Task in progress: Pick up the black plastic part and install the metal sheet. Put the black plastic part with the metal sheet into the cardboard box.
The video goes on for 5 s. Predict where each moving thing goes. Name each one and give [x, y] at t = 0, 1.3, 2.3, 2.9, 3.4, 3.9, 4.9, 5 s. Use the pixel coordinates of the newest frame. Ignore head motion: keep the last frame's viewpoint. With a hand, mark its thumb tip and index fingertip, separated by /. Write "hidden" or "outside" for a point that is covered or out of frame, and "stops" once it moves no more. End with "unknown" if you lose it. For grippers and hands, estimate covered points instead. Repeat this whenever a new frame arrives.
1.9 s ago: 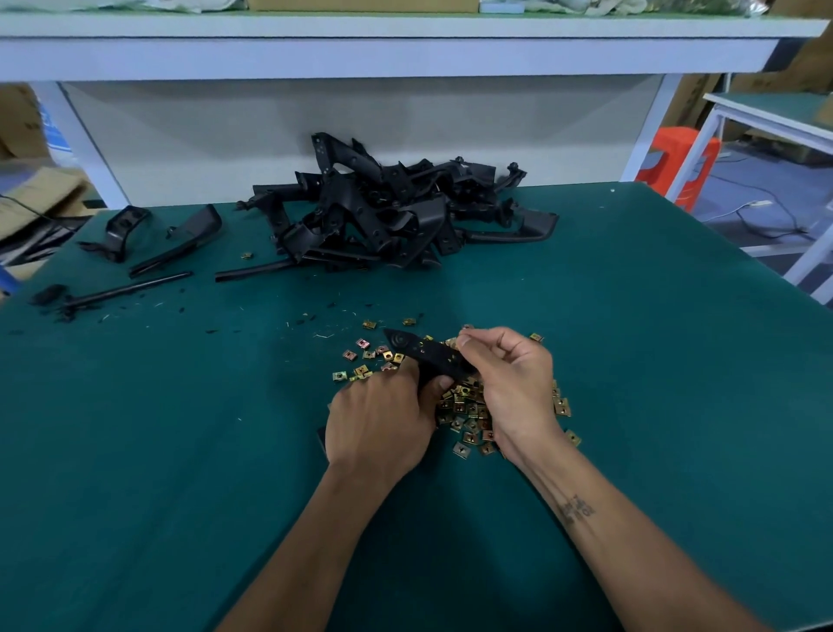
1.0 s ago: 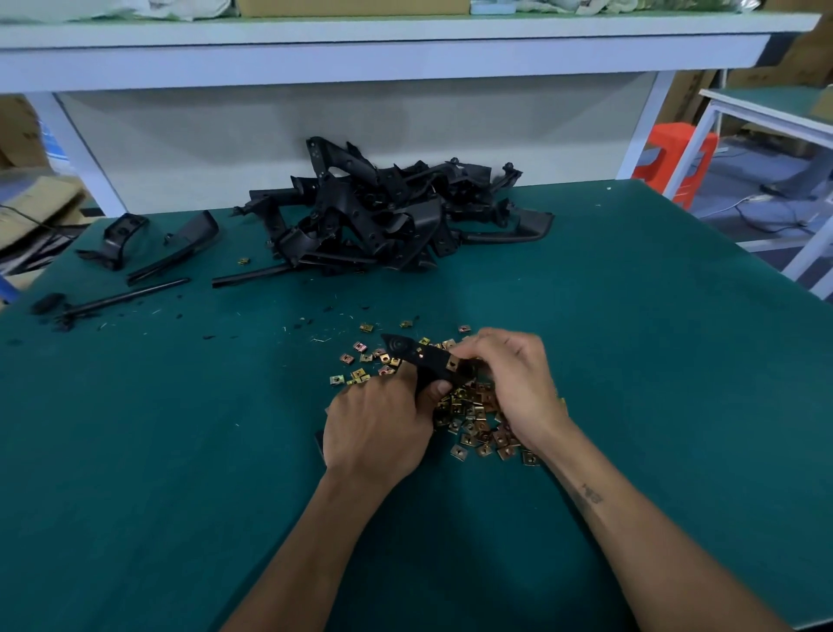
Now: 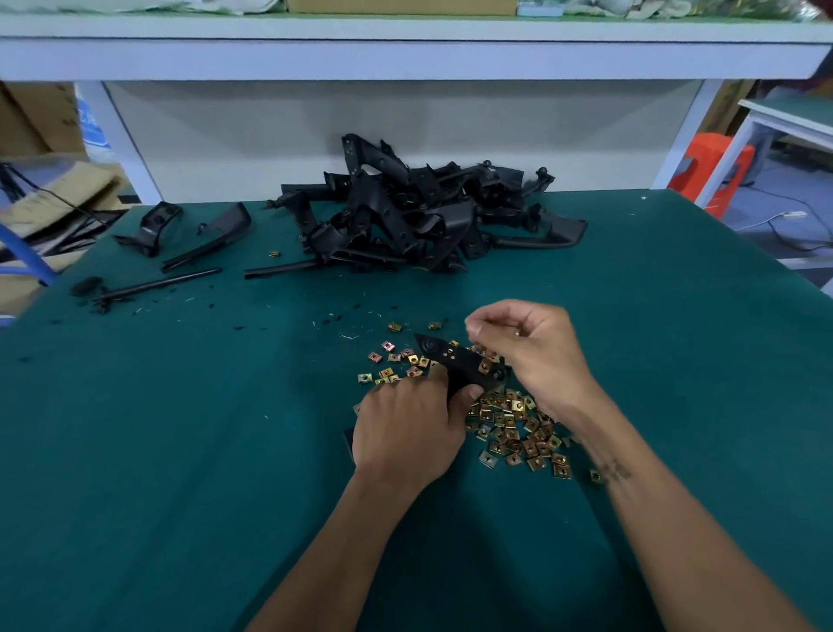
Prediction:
black plastic bracket: [456, 366] [451, 364] [458, 370] [449, 367] [445, 360] [505, 317] hidden hidden
small brass metal clip: [484, 366] hidden hidden hidden hidden [509, 251] hidden hidden
small brass metal clip: [471, 327] [457, 342] [455, 345] [454, 346] [442, 346] [474, 272] hidden hidden
left hand: [474, 382]/[437, 399] [475, 385]/[435, 403] [473, 392]/[441, 403] [459, 392]/[441, 406] [461, 371]/[435, 391] [493, 344]/[519, 311] unknown
right hand: [468, 326]/[466, 324] [463, 332]/[443, 335] [462, 348]/[465, 343] [463, 356]/[457, 360] [484, 334]/[469, 322] [506, 373]/[497, 370] unknown

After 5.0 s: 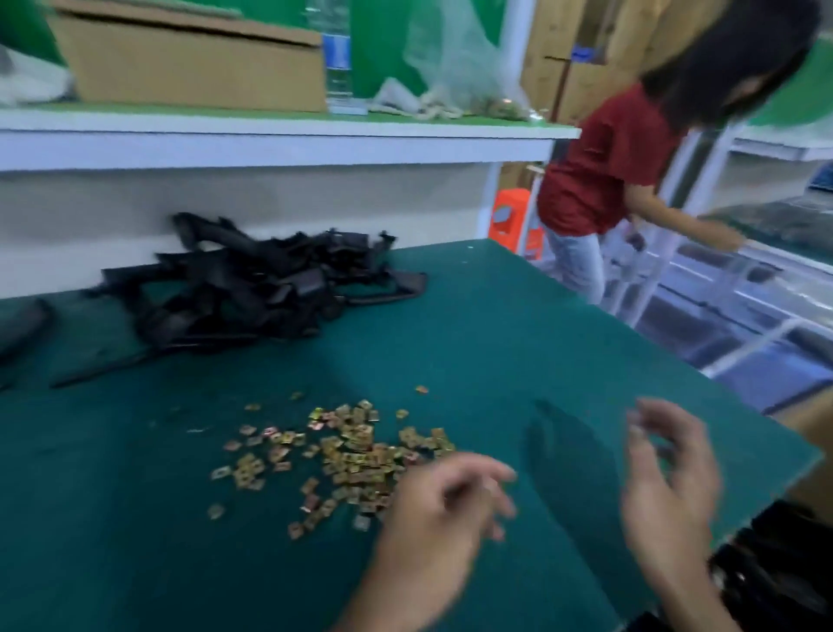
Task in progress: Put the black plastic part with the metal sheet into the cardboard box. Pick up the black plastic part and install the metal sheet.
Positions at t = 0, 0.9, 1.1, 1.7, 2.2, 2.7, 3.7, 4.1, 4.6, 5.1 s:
black plastic bracket: [394, 289] [364, 275] [291, 310] [176, 418] [268, 431] [293, 446] [283, 439] stops
left hand: [500, 483]/[521, 484] [255, 422]/[274, 419] [236, 409]/[269, 403] [194, 414]/[216, 421] [309, 435]/[256, 468] [323, 456]/[280, 468] [311, 447]/[274, 456] stops
right hand: [628, 418]/[634, 402] [351, 320]/[346, 303] [292, 417]/[298, 412] [361, 421]/[333, 425] [361, 402]/[353, 386] [373, 408]/[361, 400] [309, 415]/[311, 400] [307, 417]/[310, 406] stops

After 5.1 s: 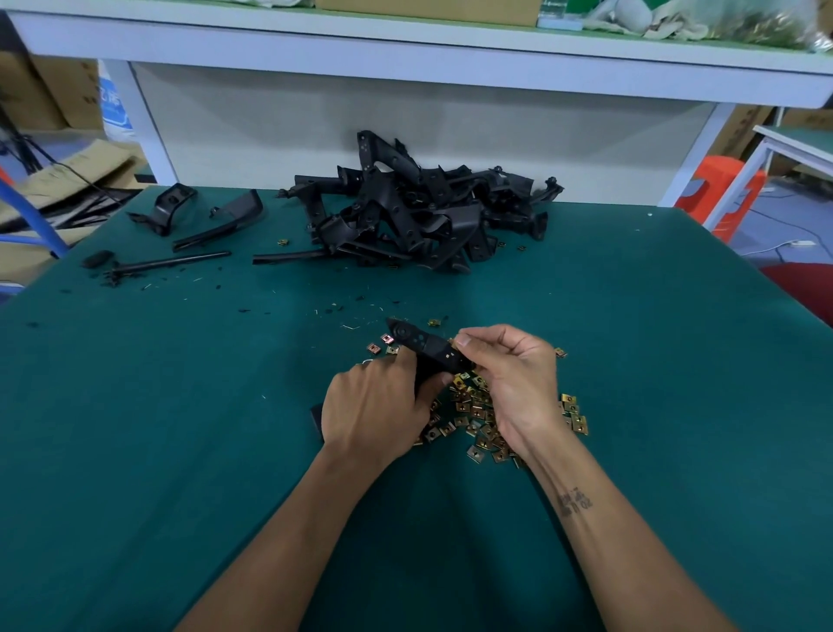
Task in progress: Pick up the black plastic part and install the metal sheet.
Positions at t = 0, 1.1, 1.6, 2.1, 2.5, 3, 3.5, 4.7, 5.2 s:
black plastic bracket: [427, 356] [423, 353] [423, 359] [430, 358] [431, 359] [433, 360] [431, 357] [434, 340] [431, 341]
small brass metal clip: [453, 340] [448, 345] [448, 360] [456, 357] [455, 359] [458, 360] [457, 358] [461, 347] [459, 350]
small brass metal clip: hidden hidden hidden hidden hidden hidden [474, 318] [445, 315] [435, 319]
right hand: [453, 342]/[459, 336] [446, 345]/[447, 349] [458, 335]/[451, 364] [510, 346]/[498, 335] [493, 352]/[478, 341] [503, 347]/[489, 345] [475, 322]/[462, 311] [451, 315]/[435, 310] [440, 309]/[438, 308]

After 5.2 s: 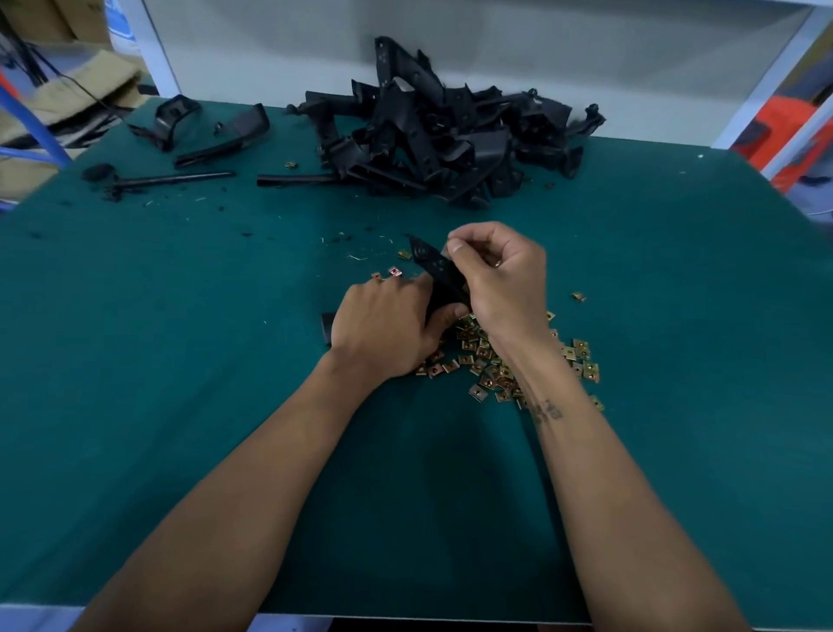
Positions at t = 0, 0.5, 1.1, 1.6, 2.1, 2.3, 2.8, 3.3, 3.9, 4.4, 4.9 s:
black plastic bracket: [441, 275] [439, 280] [439, 281] [439, 281] [441, 281] [441, 282] [442, 286] [442, 288] [443, 289] [442, 289] [408, 232]
small brass metal clip: [470, 287] [467, 291] [468, 292] [467, 290] [469, 290] [468, 292] [469, 293] [470, 297] [470, 299] [471, 298] [431, 218]
small brass metal clip: [446, 250] [447, 255] [448, 257] [444, 260] [449, 256] [443, 263] [480, 245] [446, 261] [440, 260] [441, 278] [386, 221]
left hand: [465, 301]/[419, 301] [462, 303]/[419, 306] [462, 302]/[419, 305] [462, 301]/[415, 306] [462, 301]/[416, 304] [462, 301]/[418, 304] [464, 305]/[418, 309] [460, 307]/[417, 310] [460, 307]/[420, 307] [457, 304]/[423, 306] [413, 240]/[394, 278]
right hand: [453, 240]/[450, 238] [451, 249]/[453, 247] [451, 255]/[452, 252] [448, 255]/[450, 253] [453, 254]/[455, 252] [446, 259]/[449, 257] [479, 249]/[469, 234] [447, 264]/[458, 253] [443, 263]/[451, 259] [456, 245]/[440, 274] [491, 242]/[461, 254]

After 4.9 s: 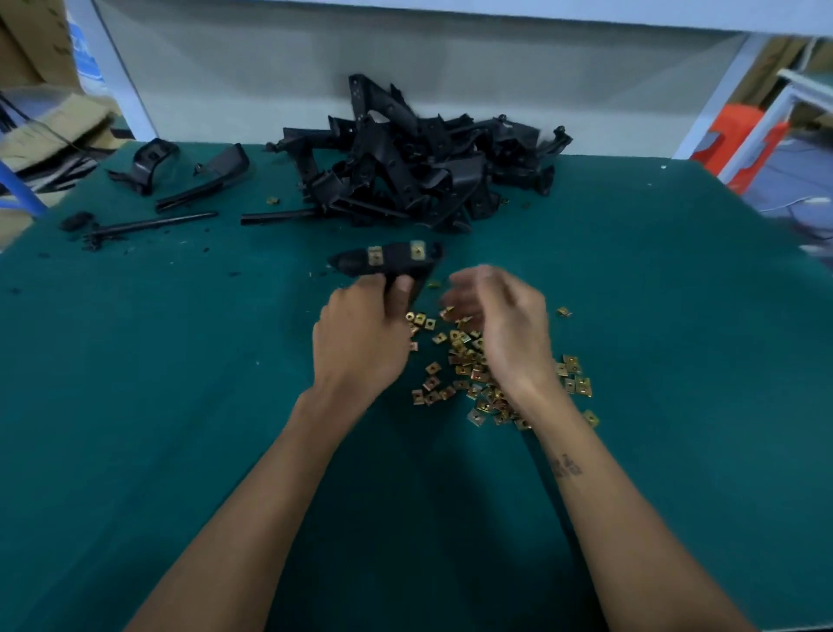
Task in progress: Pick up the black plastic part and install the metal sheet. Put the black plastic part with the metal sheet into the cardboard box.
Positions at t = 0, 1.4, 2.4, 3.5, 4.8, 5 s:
black plastic bracket: hidden hidden [452, 176] [401, 289] [452, 317] [452, 317]
small brass metal clip: hidden hidden hidden hidden [489, 276] [477, 291]
left hand: [403, 272]/[387, 311] outside [412, 295]/[425, 285] [436, 288]/[421, 337] [465, 351]/[421, 348] [465, 353]/[420, 351]
right hand: [478, 270]/[450, 282] outside [426, 221]/[422, 212] [561, 295]/[557, 283] [490, 286]/[490, 272] [477, 298]/[482, 285]

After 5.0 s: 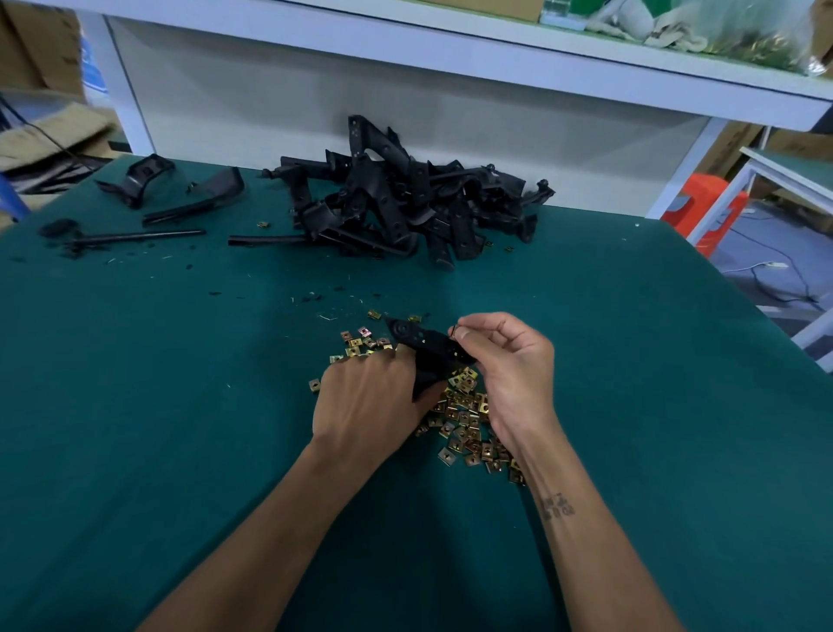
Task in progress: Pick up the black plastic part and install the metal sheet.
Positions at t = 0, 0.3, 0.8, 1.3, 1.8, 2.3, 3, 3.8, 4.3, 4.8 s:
black plastic bracket: [429, 352] [430, 351] [439, 363] [427, 352] [414, 343] [422, 349] [440, 363] stops
small brass metal clip: [454, 330] [454, 336] [467, 362] [454, 351] [440, 335] [447, 343] [466, 363] hidden hidden [471, 371]
small brass metal clip: hidden hidden hidden hidden [492, 369] [495, 366] [475, 328] [443, 339] [442, 343] [441, 358]
left hand: [439, 390]/[395, 384] [441, 388]/[394, 383] [455, 381]/[404, 379] [447, 366]/[410, 369] [440, 360]/[394, 380] [441, 368]/[400, 380] [455, 385]/[412, 381] [457, 384]/[416, 381] [443, 376]/[414, 391] [444, 376]/[412, 391]
right hand: [453, 336]/[459, 324] [454, 341]/[458, 329] [481, 343]/[462, 351] [451, 365]/[447, 345] [507, 358]/[499, 331] [500, 367]/[492, 366] [477, 329]/[482, 318] [440, 341]/[445, 332] [447, 334]/[441, 336] [472, 332]/[439, 352]

